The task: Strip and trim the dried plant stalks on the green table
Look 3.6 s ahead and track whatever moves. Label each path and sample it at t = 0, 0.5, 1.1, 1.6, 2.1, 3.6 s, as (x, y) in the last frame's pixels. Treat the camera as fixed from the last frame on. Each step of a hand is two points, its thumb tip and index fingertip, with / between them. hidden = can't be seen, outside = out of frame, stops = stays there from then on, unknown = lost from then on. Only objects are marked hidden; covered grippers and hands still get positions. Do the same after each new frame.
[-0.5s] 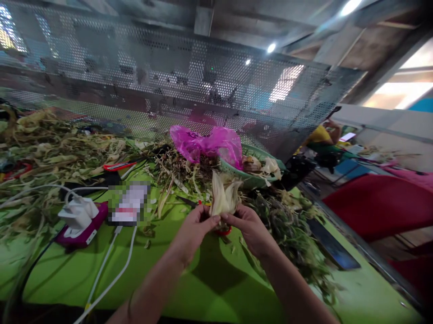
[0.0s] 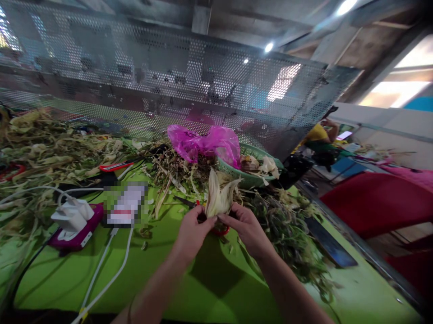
pale dried husk and stalk strips: (219, 197) (221, 198) (213, 199) (180, 190) (215, 200) (222, 213)
left hand: (221, 215)/(218, 213) (226, 221)/(225, 217) (206, 204)/(204, 206) (188, 194)/(187, 199) (218, 218)/(220, 214) (195, 203)/(190, 202)
right hand: (220, 214)/(215, 208) (222, 210)/(223, 202) (229, 209)/(232, 218) (233, 237)/(239, 255) (222, 214)/(219, 212) (244, 219)/(246, 222)

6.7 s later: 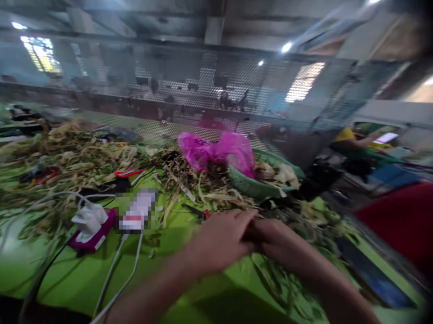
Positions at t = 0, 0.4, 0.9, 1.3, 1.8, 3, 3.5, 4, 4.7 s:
pale dried husk and stalk strips: hidden (240, 202) (237, 211) (236, 217) (234, 220) (238, 215) (245, 220) (286, 214) (251, 210)
left hand: (259, 246)/(260, 209) (242, 209)/(241, 213) (238, 215)/(237, 217) (234, 213)/(228, 206) (241, 220)/(235, 212) (237, 218)/(234, 214) (224, 209)/(223, 211) (208, 191)/(207, 196) (236, 218)/(236, 223)
right hand: (241, 235)/(235, 227) (268, 200)/(265, 192) (252, 209)/(250, 204) (251, 210)/(252, 208) (245, 213)/(243, 207) (239, 215)/(237, 214) (241, 219)/(241, 217) (287, 202)/(284, 198) (237, 215)/(238, 211)

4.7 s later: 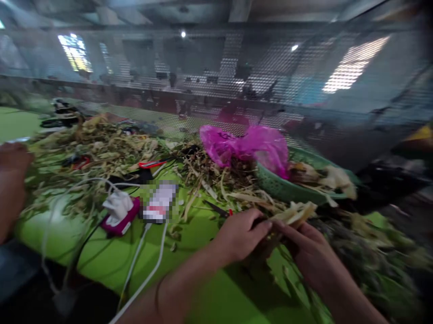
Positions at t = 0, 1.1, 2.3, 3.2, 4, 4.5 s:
pale dried husk and stalk strips: (290, 217) (283, 218) (329, 227) (270, 211) (268, 211) (262, 209)
left hand: (270, 224)/(268, 229) (263, 220)/(263, 223) (206, 174)/(203, 179) (270, 217)/(271, 216) (274, 219)/(270, 214) (274, 217)/(267, 215)
right hand: (271, 221)/(271, 216) (271, 221)/(265, 211) (328, 214)/(326, 211) (277, 214)/(269, 207) (274, 215)/(270, 213) (267, 218)/(264, 214)

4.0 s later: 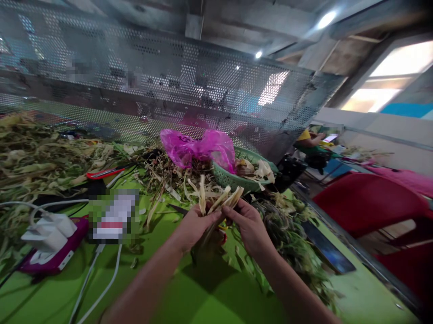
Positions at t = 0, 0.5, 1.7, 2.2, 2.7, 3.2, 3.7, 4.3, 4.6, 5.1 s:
pale dried husk and stalk strips: (221, 203) (216, 202) (215, 202) (207, 199) (170, 180) (195, 191) (196, 192) (198, 191) (197, 192) (190, 192)
left hand: (224, 209)/(223, 205) (224, 208)/(221, 207) (222, 211)/(221, 207) (210, 203)/(209, 200) (183, 182)/(178, 190) (208, 199)/(207, 192) (206, 199)/(206, 193) (206, 199)/(206, 195) (205, 201)/(206, 195) (196, 196)/(195, 198)
right hand: (225, 206)/(223, 204) (220, 210)/(219, 206) (220, 213)/(218, 206) (219, 216)/(217, 212) (328, 196)/(315, 209) (204, 193)/(205, 193) (204, 198)/(208, 200) (205, 199)/(208, 201) (206, 201)/(207, 201) (210, 205)/(212, 204)

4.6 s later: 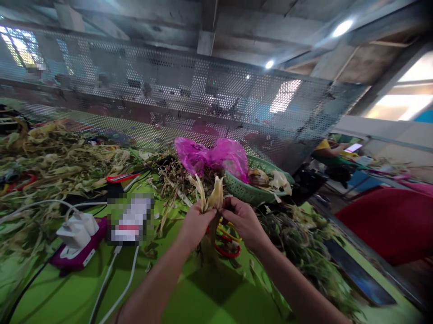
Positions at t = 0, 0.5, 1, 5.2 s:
pale dried husk and stalk strips: (211, 201) (205, 200) (194, 193) (217, 195)
left hand: (219, 210)/(220, 205) (210, 205)/(208, 207) (206, 196)/(207, 202) (218, 228)/(221, 221)
right hand: (220, 211)/(221, 211) (226, 215)/(227, 215) (290, 194)/(287, 198) (229, 229)/(207, 214)

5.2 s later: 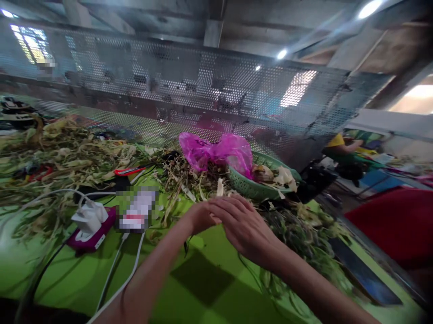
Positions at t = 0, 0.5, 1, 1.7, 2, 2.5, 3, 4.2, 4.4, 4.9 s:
bunch of thin dried stalks: hidden (223, 180) (218, 190) (223, 191) (221, 190) (219, 190) (216, 188) (207, 184) (211, 185) (218, 199)
left hand: (220, 221)/(223, 215) (203, 174)/(192, 156) (227, 195)/(230, 202) (230, 198)/(226, 204) (228, 195)/(225, 201) (229, 194)/(223, 200) (231, 195)/(227, 196) (216, 188)/(211, 196) (220, 191)/(216, 195) (227, 197)/(227, 199)
right hand: (230, 222)/(209, 207) (222, 190)/(222, 198) unknown

